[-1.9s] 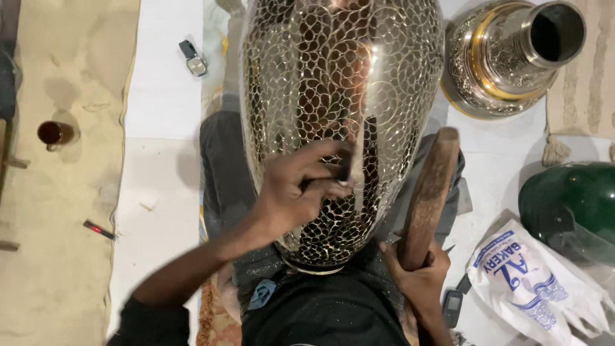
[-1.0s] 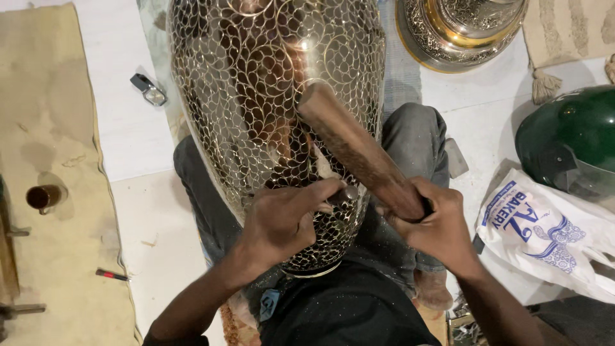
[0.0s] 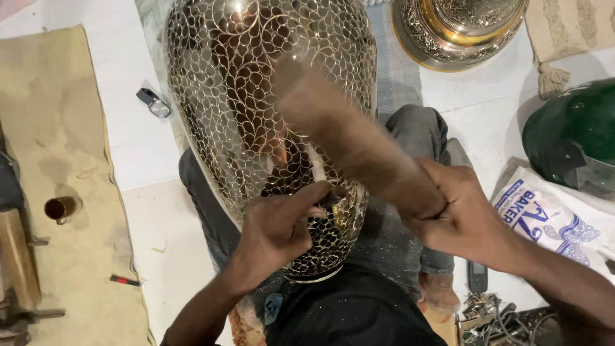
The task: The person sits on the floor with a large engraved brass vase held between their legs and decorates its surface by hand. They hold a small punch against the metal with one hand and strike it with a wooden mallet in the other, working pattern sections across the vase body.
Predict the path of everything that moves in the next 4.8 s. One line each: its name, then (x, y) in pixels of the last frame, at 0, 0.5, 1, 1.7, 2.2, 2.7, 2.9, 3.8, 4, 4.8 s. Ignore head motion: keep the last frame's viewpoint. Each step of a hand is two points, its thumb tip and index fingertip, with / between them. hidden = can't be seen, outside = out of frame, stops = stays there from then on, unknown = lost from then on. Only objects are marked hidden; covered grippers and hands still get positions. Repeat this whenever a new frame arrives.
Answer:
wooden mallet stick: (357, 141) (352, 175) (338, 188) (373, 174) (369, 172) (360, 164) (358, 167) (355, 172) (352, 168) (360, 159)
left hand: (301, 221)/(322, 182) (292, 217)/(319, 190) (288, 234)/(310, 198) (319, 202)/(348, 177) (311, 208)/(338, 179) (306, 210)/(333, 180) (308, 209)/(337, 180) (303, 206)/(330, 182) stops
right hand: (422, 216)/(420, 195) (416, 228)/(408, 204) (401, 228)/(406, 213) (432, 214)/(434, 199) (427, 210)/(434, 203) (427, 208)/(429, 193) (420, 206)/(427, 197) (420, 207)/(420, 191) (411, 204)/(411, 189) (422, 198)/(429, 195)

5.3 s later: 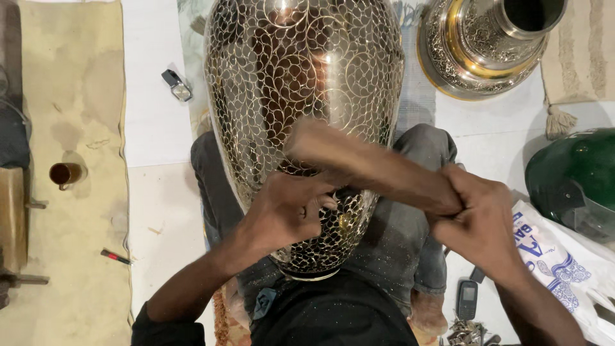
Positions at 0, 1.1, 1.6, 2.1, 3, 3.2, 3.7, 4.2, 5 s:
wooden mallet stick: (375, 169) (381, 166) (432, 130) (371, 159) (390, 148) (451, 100) (432, 161) (321, 161) (259, 178)
small dark metal punch: hidden hidden (353, 181) (345, 187) (357, 180) (292, 160) (298, 189) (296, 196) hidden
left hand: (320, 204)/(343, 177) (326, 205)/(351, 172) (318, 201)/(345, 172) (315, 199)/(344, 173) (315, 200)/(346, 180) (289, 173)/(288, 150) (301, 192)/(297, 176) (298, 195)/(292, 181) (293, 198)/(295, 197)
right hand: (431, 214)/(427, 196) (437, 211)/(435, 192) (422, 192)/(430, 184) (428, 200)/(431, 186) (425, 198)/(429, 185) (411, 203)/(420, 180) (399, 228)/(410, 205) (425, 208)/(404, 160) (410, 208)/(388, 178)

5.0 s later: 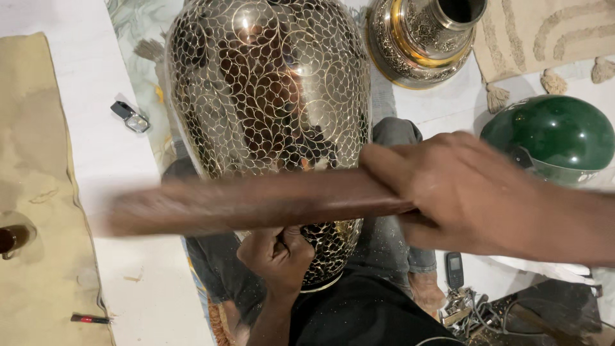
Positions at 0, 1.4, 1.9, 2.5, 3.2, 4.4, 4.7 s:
wooden mallet stick: (259, 202) (269, 199) (267, 188) (191, 113) (262, 171) (278, 183) (318, 148)
small dark metal punch: hidden hidden hidden (300, 204) hidden hidden (270, 194)
left hand: (290, 214)/(292, 213) (289, 216)/(289, 195) (288, 219)/(291, 197) (286, 213)/(295, 199) (295, 208)/(302, 193) (289, 211)/(298, 189) (281, 199)/(288, 197)
right hand: (411, 202)/(386, 178) (394, 196)/(375, 182) (410, 200)/(387, 178) (399, 201)/(382, 173) (387, 197)/(377, 176) (399, 208)/(385, 174) (396, 204)/(390, 180)

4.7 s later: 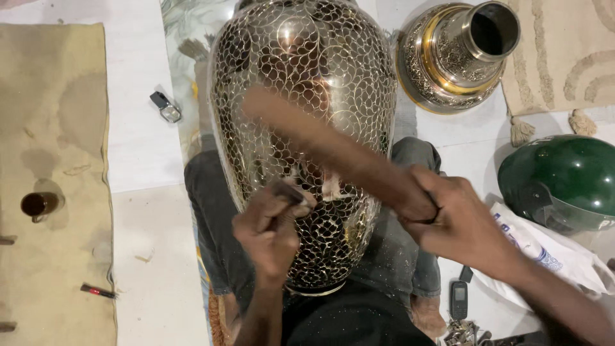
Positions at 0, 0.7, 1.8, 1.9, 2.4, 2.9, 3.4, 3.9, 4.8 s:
wooden mallet stick: (340, 156) (371, 161) (349, 119) (329, 163) (361, 137) (388, 126) (332, 159) (338, 148) (373, 123)
small dark metal punch: (290, 193) (342, 196) (336, 193) (329, 199) (342, 187) (344, 182) (340, 191) (347, 188) (352, 185)
left hand: (299, 199)/(307, 198) (304, 204)/(340, 188) (302, 204)/(324, 188) (302, 209)/(324, 188) (308, 196)/(339, 180) (314, 190)/(340, 177) (317, 206)/(341, 178) (312, 202)/(345, 172) (318, 207)/(347, 178)
right hand: (410, 220)/(407, 196) (398, 227)/(404, 205) (414, 222)/(420, 192) (416, 225)/(422, 194) (415, 213)/(415, 193) (416, 190)/(421, 174) (428, 202)/(425, 171) (427, 204)/(422, 177) (430, 207)/(436, 190)

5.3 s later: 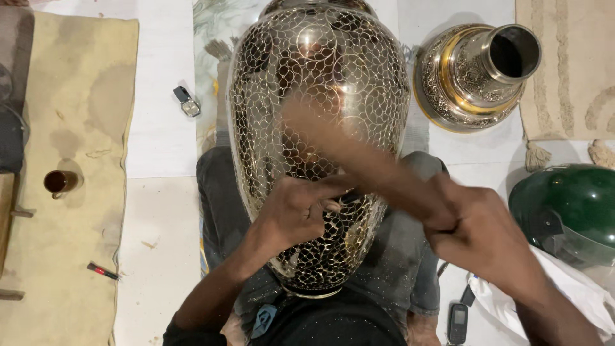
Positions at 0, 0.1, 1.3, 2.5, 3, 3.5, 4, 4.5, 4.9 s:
wooden mallet stick: (370, 165) (363, 166) (421, 217) (297, 180) (182, 168) (176, 190) (230, 206) (181, 189) (174, 186)
small dark metal punch: (350, 196) (350, 197) (205, 207) (279, 220) (275, 224) hidden hidden hidden hidden
left hand: (324, 205)/(352, 184) (322, 203)/(352, 184) (221, 207)/(202, 194) (284, 219)/(279, 213) (277, 224)/(272, 212) (272, 233)/(264, 208) (277, 230)/(277, 224) (271, 229)/(279, 214) (274, 228)/(278, 218)
right hand: (430, 223)/(437, 202) (427, 226)/(434, 204) (387, 257)/(394, 255) (389, 231)/(374, 194) (337, 222)/(313, 201) (321, 221)/(298, 189) (339, 224)/(306, 196) (342, 225)/(320, 202) (343, 229)/(320, 204)

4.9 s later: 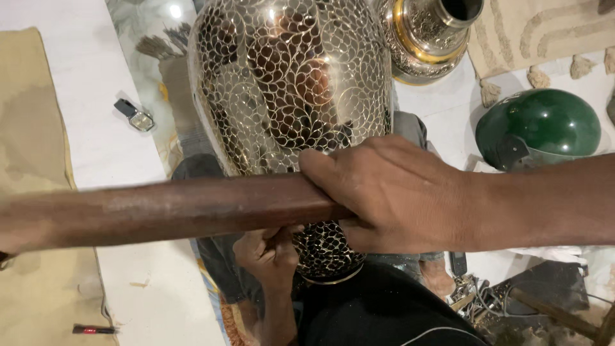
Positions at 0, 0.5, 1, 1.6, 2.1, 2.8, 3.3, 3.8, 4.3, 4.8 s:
wooden mallet stick: (173, 211) (198, 207) (234, 211) (189, 188) (272, 193) (188, 192) (165, 200) (246, 216) (242, 205) (223, 192)
right hand: (368, 203)/(337, 185) (370, 198)/(344, 183) (371, 200)/(337, 183) (390, 197)/(360, 182) (399, 196)/(372, 178) (354, 191)/(320, 166) (347, 193)/(322, 178) (351, 194)/(326, 177) (363, 196)/(333, 175) (372, 197)/(353, 181)

